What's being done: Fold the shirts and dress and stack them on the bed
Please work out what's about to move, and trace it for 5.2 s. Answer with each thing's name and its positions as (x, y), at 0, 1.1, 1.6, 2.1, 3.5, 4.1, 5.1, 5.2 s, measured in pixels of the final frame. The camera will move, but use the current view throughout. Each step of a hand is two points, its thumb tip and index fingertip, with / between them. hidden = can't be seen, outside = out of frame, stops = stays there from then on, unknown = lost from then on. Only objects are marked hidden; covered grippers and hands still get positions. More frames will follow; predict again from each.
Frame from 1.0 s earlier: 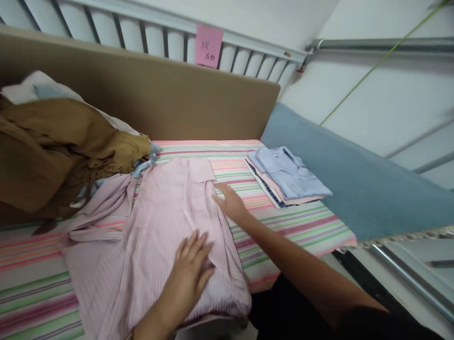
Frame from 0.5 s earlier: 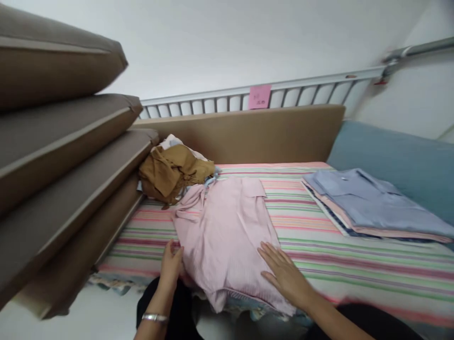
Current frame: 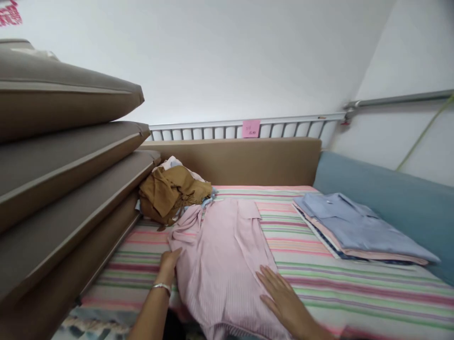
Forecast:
pink striped shirt: (223, 263) (233, 248) (243, 255) (240, 253) (240, 263) (238, 266) (237, 266) (241, 265)
right hand: (263, 298)/(256, 275) (210, 203)/(212, 206) (233, 206)/(232, 206) (229, 205)/(229, 205) (218, 227)/(214, 226) (219, 226)/(222, 232) (206, 225)/(200, 220) (219, 211)/(214, 205)

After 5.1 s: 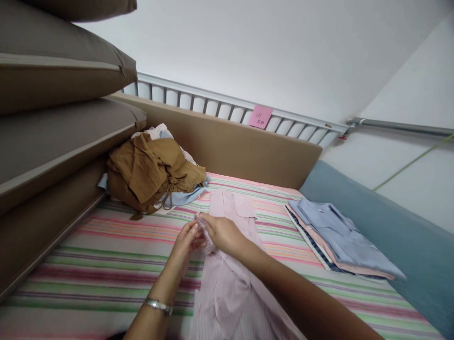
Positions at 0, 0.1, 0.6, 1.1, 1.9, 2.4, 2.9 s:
pink striped shirt: (231, 274) (233, 270) (247, 279) (260, 291) (263, 289) (248, 280) (243, 269)
left hand: (198, 223)/(200, 223) (196, 222)/(197, 223) (204, 319)/(201, 313) outside outside/(228, 337) outside/(202, 339) (219, 313)/(216, 297)
right hand: (206, 226)/(197, 217) (224, 208)/(217, 198) (267, 209)/(261, 207) (287, 233)/(268, 211) (281, 214)/(270, 211) unknown

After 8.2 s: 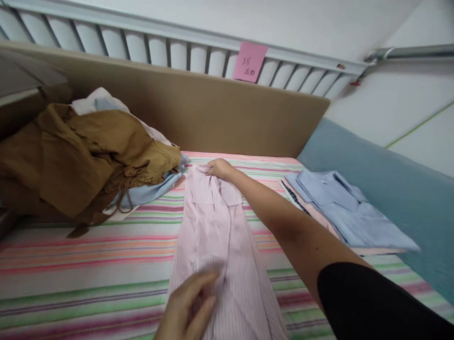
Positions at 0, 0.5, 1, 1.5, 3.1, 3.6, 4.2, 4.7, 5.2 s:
pink striped shirt: (216, 253) (221, 231) (223, 243) (228, 244) (226, 233) (258, 220) (245, 312) (238, 305) (239, 300)
right hand: (207, 175)/(208, 173) (213, 142)/(207, 143) (233, 237)/(226, 239) (233, 267)/(227, 267) (238, 193)/(235, 188) (288, 239)/(277, 233) outside (270, 252)/(269, 249) (270, 240)/(268, 241)

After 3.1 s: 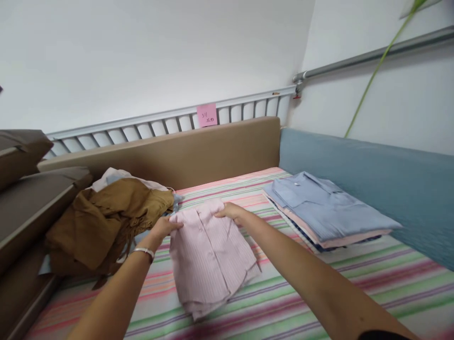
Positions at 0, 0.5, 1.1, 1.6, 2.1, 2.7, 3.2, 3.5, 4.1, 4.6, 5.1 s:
pink striped shirt: (209, 255) (214, 237) (231, 325) (229, 323) (229, 317) (229, 313) (232, 317) (234, 318) (233, 316) (231, 324) (231, 332)
left hand: (185, 225)/(181, 224) (186, 260)/(194, 260) outside (183, 275)/(181, 283) (192, 265)/(189, 268) (194, 266)/(193, 262) (192, 268)/(191, 265) (183, 266)/(179, 260) (180, 322)/(172, 316) outside outside
right hand: (214, 218)/(212, 214) (238, 246)/(231, 243) outside (254, 265)/(255, 263) (249, 253)/(252, 254) (247, 250)/(248, 246) (250, 250)/(248, 243) (251, 246)/(249, 241) (261, 257)/(256, 256) outside outside

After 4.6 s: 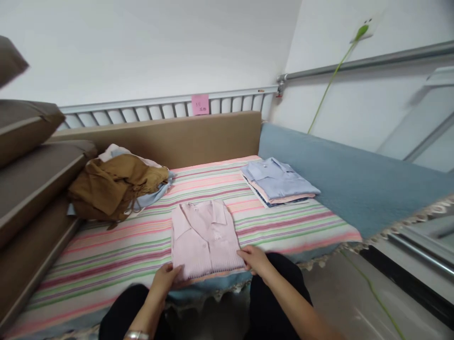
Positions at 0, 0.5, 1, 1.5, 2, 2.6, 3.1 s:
left hand: (184, 263)/(180, 270) (182, 276)/(175, 284) (179, 268)/(176, 274) (177, 216)/(174, 212) (184, 212)/(181, 214) (190, 206)/(190, 207) (188, 204)/(186, 201)
right hand: (240, 251)/(241, 255) (240, 258)/(244, 262) (240, 249)/(240, 254) (223, 212)/(223, 208) (220, 209)/(220, 208) (219, 208)/(220, 201) (220, 205)/(220, 200)

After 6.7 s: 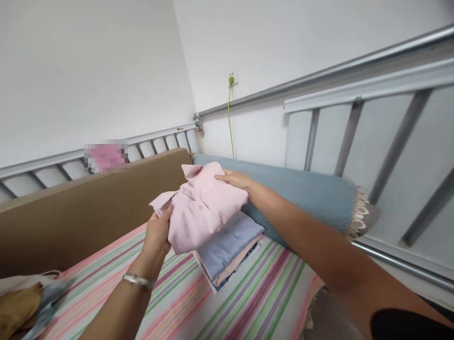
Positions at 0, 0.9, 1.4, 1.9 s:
pink striped shirt: (204, 206) (219, 229) stops
left hand: (175, 209)/(173, 205) (209, 247)/(199, 239) unknown
right hand: (217, 179)/(214, 178) (237, 219)/(239, 211) (220, 241)/(219, 227) (215, 256)/(211, 242)

